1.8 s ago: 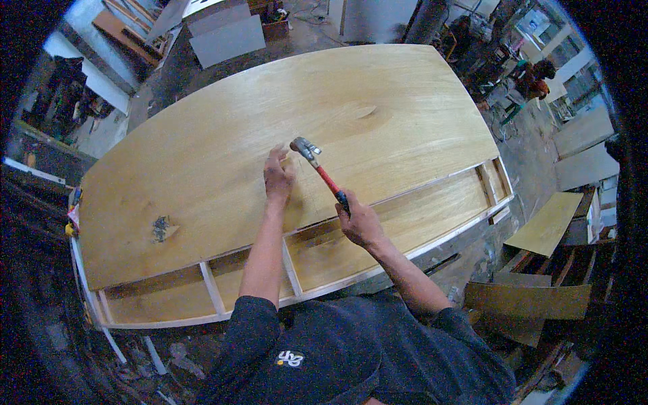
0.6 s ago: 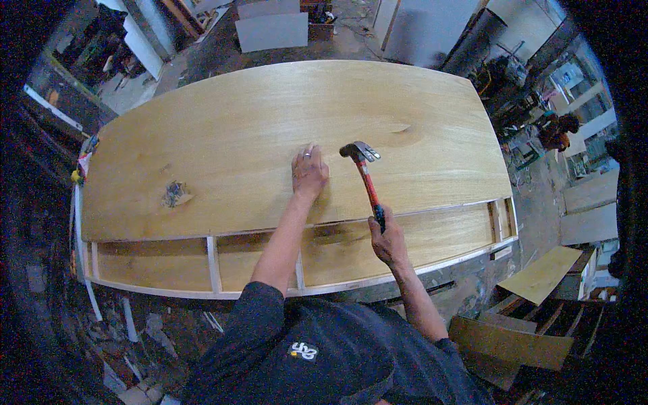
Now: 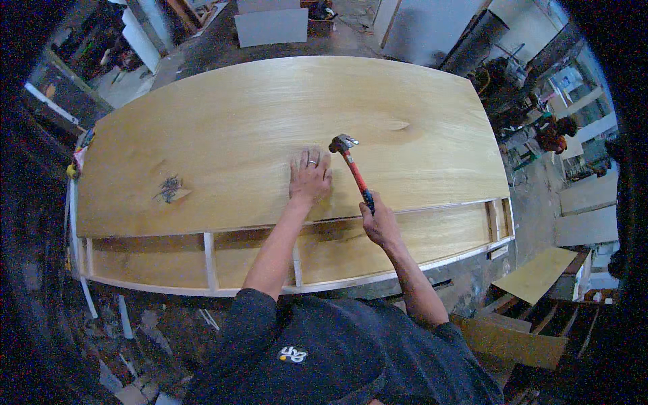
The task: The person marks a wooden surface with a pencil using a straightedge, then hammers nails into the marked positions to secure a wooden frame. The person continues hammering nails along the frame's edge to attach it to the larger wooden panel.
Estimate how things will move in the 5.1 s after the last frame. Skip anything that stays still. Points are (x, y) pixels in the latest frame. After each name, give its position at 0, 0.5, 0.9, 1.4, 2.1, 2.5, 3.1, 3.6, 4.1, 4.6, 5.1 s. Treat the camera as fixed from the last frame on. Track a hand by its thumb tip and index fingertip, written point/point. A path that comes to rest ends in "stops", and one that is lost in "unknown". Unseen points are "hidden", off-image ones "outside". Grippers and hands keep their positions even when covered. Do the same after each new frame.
red-handled claw hammer: (353, 169) (363, 183) (360, 178) (362, 177) (353, 180) (349, 179) (348, 180) (347, 179) (354, 180) (354, 184) (353, 176)
small metal nail: hidden hidden hidden hidden hidden hidden (237, 159) (258, 160) (268, 159) (297, 121) (300, 87)
left hand: (327, 173)/(325, 154) (289, 193)/(282, 179) (187, 186)/(180, 188) (176, 193)/(175, 192) (175, 181)/(169, 181) (168, 177)/(162, 175) (242, 160)/(243, 157) (259, 162)/(259, 158) (272, 161)/(268, 157) (298, 121)/(295, 119) (302, 87)/(298, 87)
right hand: (364, 205)/(369, 197) (363, 216)/(363, 214) (362, 209)/(364, 208) (364, 210)/(366, 209) (358, 213)/(361, 210) (352, 213)/(357, 208) (351, 214)/(353, 212) (348, 212)/(351, 211) (353, 212)/(357, 207) (354, 216)/(353, 218) (359, 205)/(353, 206)

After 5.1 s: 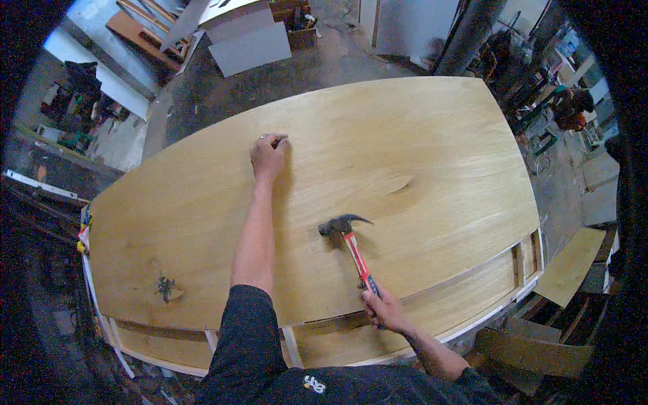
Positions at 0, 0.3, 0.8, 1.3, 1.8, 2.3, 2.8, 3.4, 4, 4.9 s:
red-handled claw hammer: (356, 254) (345, 188) (311, 147) (314, 142) (307, 146) (310, 143) (308, 141) (350, 174) (353, 175) (309, 136)
left hand: (286, 140)/(283, 138) (285, 138)/(281, 136) (287, 139)/(285, 137) (285, 140)/(282, 131) (278, 143)/(278, 131) (280, 140)/(279, 128) (279, 137)/(279, 129) (287, 142)/(289, 136) (317, 193)/(305, 171) (336, 269)/(322, 240)
right hand: (364, 291)/(359, 287) (355, 232)/(357, 220) (332, 179)/(336, 165) (335, 179)/(340, 168) (331, 179)/(338, 170) (333, 175)/(343, 171) (332, 167)/(343, 164) (354, 209)/(357, 206) (357, 207)/(358, 209) (304, 135)/(311, 133)

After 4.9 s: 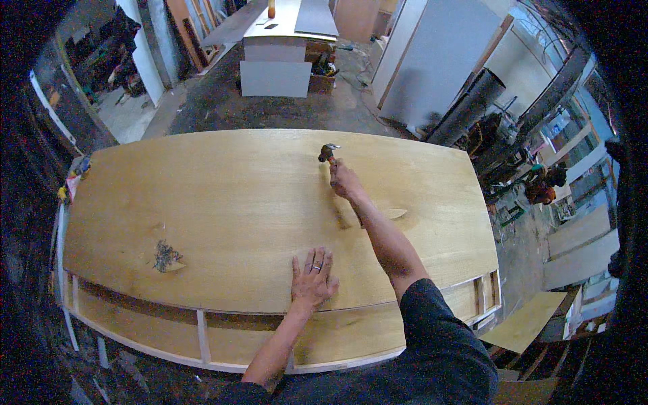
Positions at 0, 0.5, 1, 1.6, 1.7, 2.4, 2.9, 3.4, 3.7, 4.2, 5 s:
red-handled claw hammer: (333, 168) (332, 161) (349, 216) (356, 270) (355, 271) (353, 264) (339, 315) (322, 339) (327, 335) (334, 335) (324, 335)
left hand: (335, 279)/(329, 252) (334, 281)/(328, 254) (323, 269)/(312, 244) (326, 176)/(313, 157) (324, 178)/(312, 160) (294, 299)/(284, 276) (211, 311)/(198, 290) (216, 315)/(206, 294) (216, 315)/(201, 296) stops
right hand: (331, 166)/(335, 166) (330, 163)/(335, 163) (341, 206)/(346, 210) (351, 259)/(350, 264) (350, 261)/(348, 264) (345, 252)/(348, 254) (333, 300)/(333, 302) (312, 327)/(316, 325) (317, 323)/(321, 328) (324, 322)/(327, 324) (315, 323)/(318, 329)

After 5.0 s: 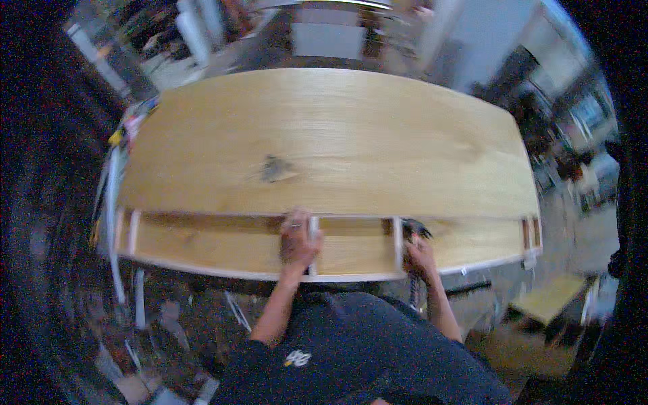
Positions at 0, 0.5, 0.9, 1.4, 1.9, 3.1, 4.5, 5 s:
red-handled claw hammer: (415, 255) (404, 255) (398, 252) (395, 252) (398, 252) (409, 252) (413, 256) (443, 259)
small metal nail: hidden hidden hidden hidden hidden hidden (258, 163) (351, 160)
left hand: (321, 232)/(309, 214) (332, 219)/(329, 196) (334, 212)/(332, 191) (333, 211)/(331, 191) (329, 212)/(325, 192) (250, 177)/(248, 170) (259, 164)/(260, 160) (349, 164)/(349, 156)
right hand: (408, 243)/(410, 249) (395, 239)/(399, 246) (392, 235)/(395, 243) (389, 235)/(393, 240) (393, 237)/(394, 245) (408, 240)/(402, 245) (409, 246)/(408, 239) (436, 276)/(436, 262)

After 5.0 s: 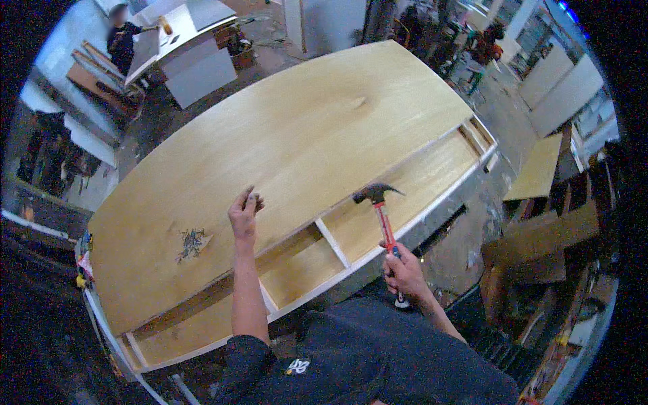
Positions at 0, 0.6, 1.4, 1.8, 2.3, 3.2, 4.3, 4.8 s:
red-handled claw hammer: (387, 233) (382, 174) (330, 131) (314, 121) (312, 128) (312, 125) (307, 109) (287, 91)
small metal nail: (252, 190) (279, 133) (284, 131) (288, 129) (286, 131) hidden hidden hidden
left hand: (252, 195)/(250, 187) (281, 135)/(278, 134) (283, 133)/(282, 131) (288, 131)/(285, 130) (288, 134)/(285, 131) (284, 139)/(274, 124) (293, 133)/(279, 122) (294, 131)/(280, 120)
right hand: (387, 254)/(382, 239) (395, 201)/(395, 196) (349, 151)/(347, 146) (337, 140)/(336, 131) (338, 144)/(335, 135) (333, 142)/(335, 136) (323, 125)/(327, 122) (309, 107)/(314, 104)

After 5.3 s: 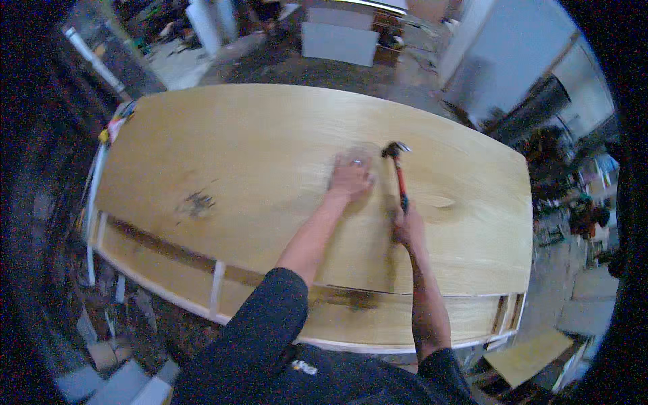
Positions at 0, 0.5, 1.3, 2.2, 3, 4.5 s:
red-handled claw hammer: (399, 176) (403, 288) (373, 323) (361, 320) (450, 286) (466, 174)
small metal nail: hidden hidden hidden (198, 222) (415, 187) (440, 156)
left hand: (370, 180)/(365, 158) (344, 301)/(353, 288) (201, 218)/(200, 211) (204, 225)/(206, 221) (416, 187)/(413, 183) (439, 157)/(441, 142)
right hand: (398, 207)/(403, 205) (387, 314)/(386, 313) (355, 336)/(351, 340) (340, 335)/(338, 340) (437, 313)/(438, 309) (464, 200)/(466, 200)

